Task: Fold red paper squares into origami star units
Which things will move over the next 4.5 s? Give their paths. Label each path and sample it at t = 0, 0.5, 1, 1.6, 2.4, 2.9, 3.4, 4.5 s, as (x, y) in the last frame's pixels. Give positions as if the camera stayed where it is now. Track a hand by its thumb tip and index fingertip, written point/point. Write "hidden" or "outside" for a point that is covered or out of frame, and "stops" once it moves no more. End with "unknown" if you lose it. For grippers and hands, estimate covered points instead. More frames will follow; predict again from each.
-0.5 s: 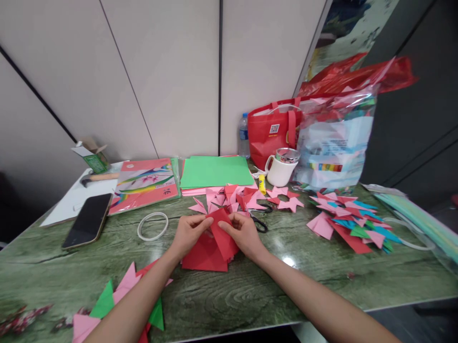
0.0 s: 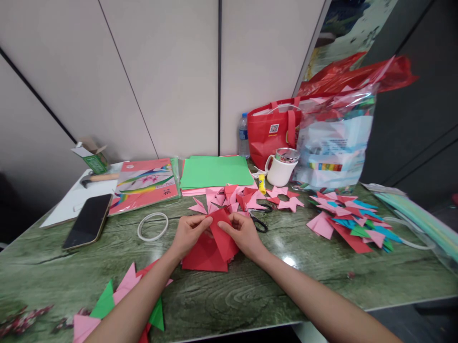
folded red paper square: (224, 234) (224, 238) (225, 238) (217, 230) (219, 224) (222, 215) (220, 219) (217, 221)
left hand: (214, 220)/(216, 230) (215, 222)/(216, 234) (216, 223)/(217, 234) (209, 215)/(207, 227) (208, 215)/(211, 205) (207, 215)/(208, 217) (210, 217)/(211, 218) (214, 221)/(215, 211)

